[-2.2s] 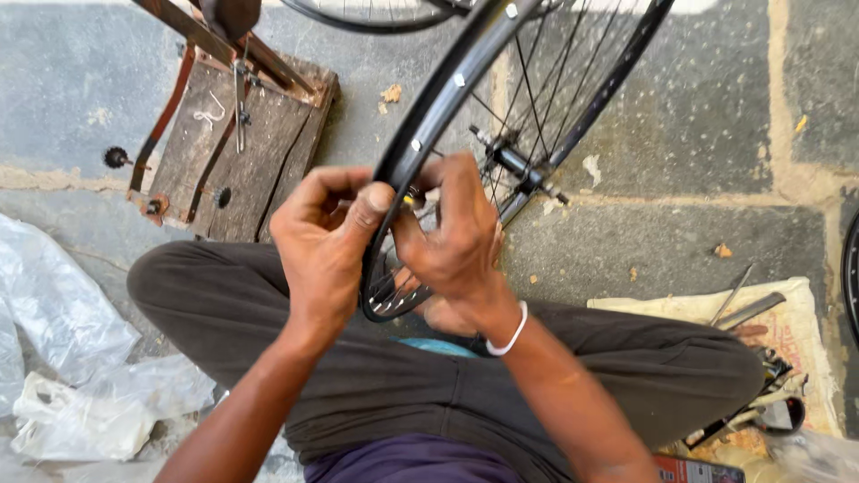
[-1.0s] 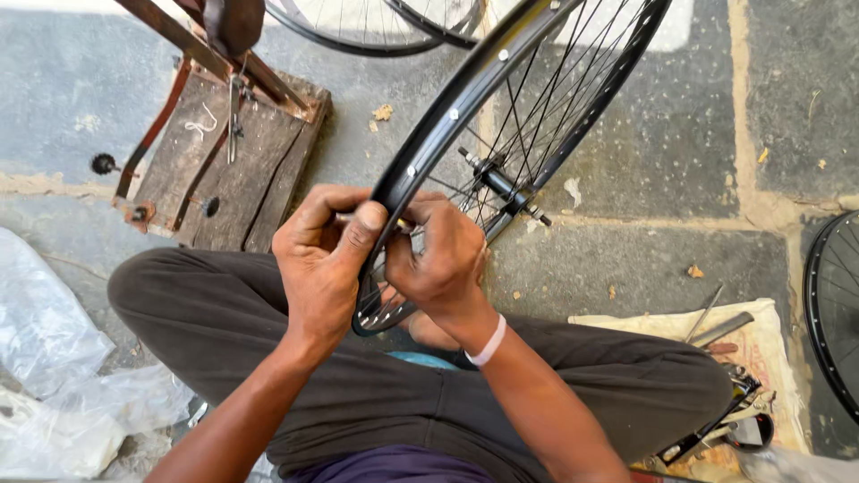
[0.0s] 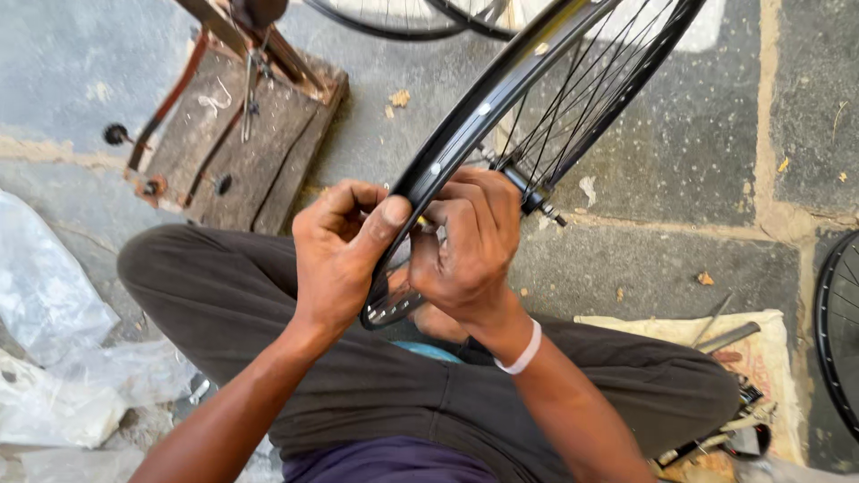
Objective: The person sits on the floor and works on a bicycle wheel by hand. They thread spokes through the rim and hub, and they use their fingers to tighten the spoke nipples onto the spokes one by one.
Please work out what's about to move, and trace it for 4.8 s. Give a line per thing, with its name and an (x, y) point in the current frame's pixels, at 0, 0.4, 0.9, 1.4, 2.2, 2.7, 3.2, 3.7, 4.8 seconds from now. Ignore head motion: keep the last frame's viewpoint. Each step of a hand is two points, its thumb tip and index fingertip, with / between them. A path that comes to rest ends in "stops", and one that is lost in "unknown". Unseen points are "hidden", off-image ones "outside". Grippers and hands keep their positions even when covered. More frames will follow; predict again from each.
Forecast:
black spoked bicycle wheel: (515, 185) (485, 174) (479, 181) (482, 195) (476, 186) (465, 193) (483, 166) (449, 166) (519, 189)
small metal spoke wrench: (427, 224) (435, 225) (444, 226) (422, 253) hidden hidden hidden (429, 229) hidden
left hand: (396, 207)/(394, 211) (409, 244)/(394, 182) (414, 252)/(395, 201) (399, 275)/(383, 222) (390, 262)/(376, 205) (393, 263)/(370, 207) (415, 247)/(399, 181) (414, 247)/(390, 189) (429, 225)/(418, 162)
right hand: (416, 215)/(426, 192) (425, 233)/(424, 184) (415, 230)/(422, 184) (385, 243)/(421, 220) (430, 215)/(449, 190) (398, 246)/(396, 188) (395, 237)/(427, 206) (396, 214)/(422, 191) (412, 221)/(440, 192)

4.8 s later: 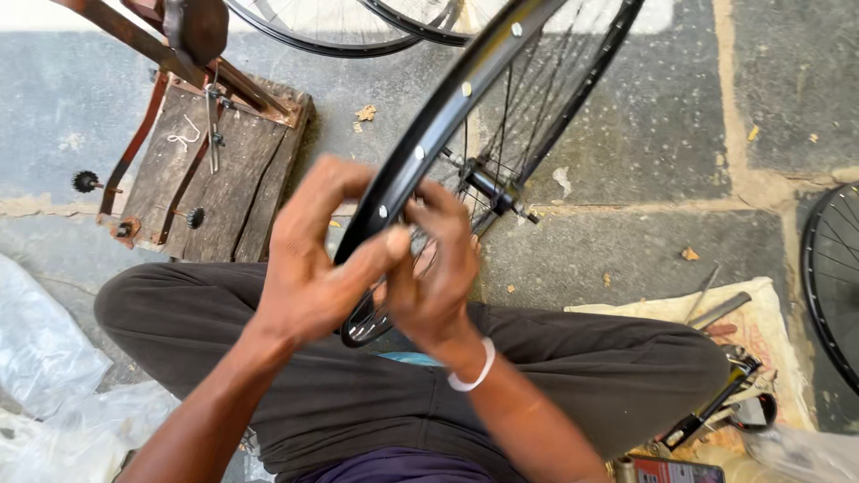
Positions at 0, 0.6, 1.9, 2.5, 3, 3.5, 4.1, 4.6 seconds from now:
black spoked bicycle wheel: (486, 185) (467, 187) (475, 189) (521, 197) (524, 166) (496, 169) (502, 166) (487, 181)
small metal spoke wrench: hidden (398, 227) hidden (421, 225) (417, 201) (385, 212) (403, 216) hidden
left hand: (402, 230)/(385, 169) (391, 255)/(363, 201) (395, 244)/(382, 199) (403, 244)/(384, 193) (399, 247)/(380, 205) (375, 245)/(357, 221) (391, 244)/(378, 199) (396, 254)/(386, 208)
right hand: (387, 228)/(412, 196) (403, 248)/(385, 197) (388, 242)/(400, 212) (396, 209)/(414, 193) (400, 229)/(421, 190) (379, 245)/(367, 191) (382, 225)/(409, 203) (382, 248)/(402, 216)

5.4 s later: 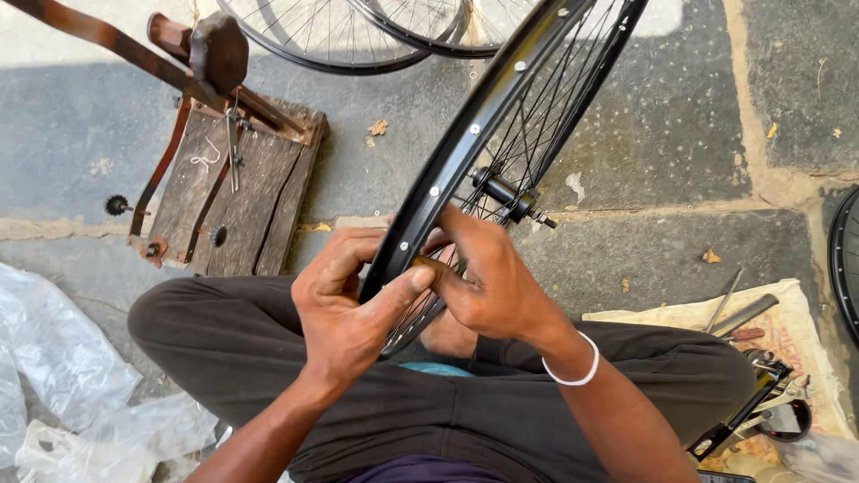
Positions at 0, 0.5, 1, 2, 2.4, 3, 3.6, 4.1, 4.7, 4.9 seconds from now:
black spoked bicycle wheel: (502, 192) (498, 189) (504, 191) (473, 217) (444, 210) (449, 188) (509, 195) (522, 195) (515, 222) (513, 212)
small metal spoke wrench: hidden hidden (412, 257) hidden hidden hidden (398, 248) (446, 256) (463, 243) (468, 239)
left hand: (426, 279)/(409, 242) (436, 226)/(416, 176) (407, 282)/(387, 244) (412, 293)/(384, 236) (420, 299)/(391, 258) (414, 253)/(384, 209) (397, 279)/(372, 246) (443, 288)/(432, 235) (468, 300)/(433, 242) (465, 296)/(433, 237)
right hand: (420, 261)/(420, 218) (449, 243)/(464, 218) (419, 275)/(397, 224) (392, 272)/(410, 239) (453, 262)/(430, 230) (433, 243)/(440, 227) (399, 274)/(386, 226) (437, 262)/(449, 223) (442, 256)/(473, 222) (478, 242)/(495, 212)

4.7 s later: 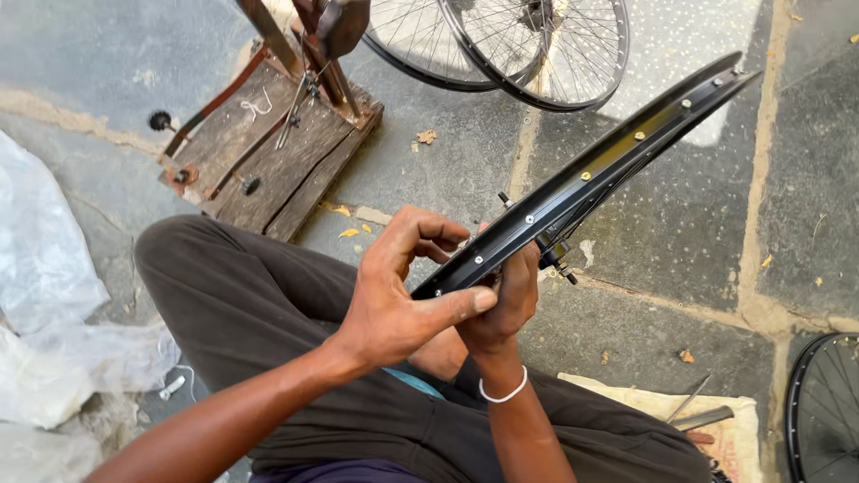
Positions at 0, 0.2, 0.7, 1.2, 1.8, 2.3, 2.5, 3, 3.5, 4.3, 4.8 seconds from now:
black spoked bicycle wheel: (537, 237) (535, 228) (537, 227) (532, 220) (531, 222) (535, 222) (540, 223) (538, 226) (529, 229) (528, 210) (549, 216)
small metal spoke wrench: (480, 248) (486, 245) (499, 239) (489, 241) (477, 245) (474, 250) (471, 247) (467, 259) (463, 269) hidden hidden
left hand: (480, 301)/(457, 240) (481, 296)/(459, 236) (474, 283)/(463, 228) (457, 284)/(439, 238) (450, 293)/(440, 219) (450, 284)/(438, 230) (449, 284)/(438, 226) (452, 290)/(442, 238) (457, 286)/(451, 246) (484, 292)/(469, 245) (487, 285)/(490, 224)
right hand: (459, 256)/(497, 229) (493, 250)/(512, 225) (490, 251)/(516, 225) (450, 263)/(451, 230) (472, 254)/(487, 233) (462, 260)/(471, 230) (456, 263)/(476, 229) (447, 263)/(454, 233) (473, 276)/(477, 242) (492, 282)/(475, 227) (472, 283)/(506, 248)

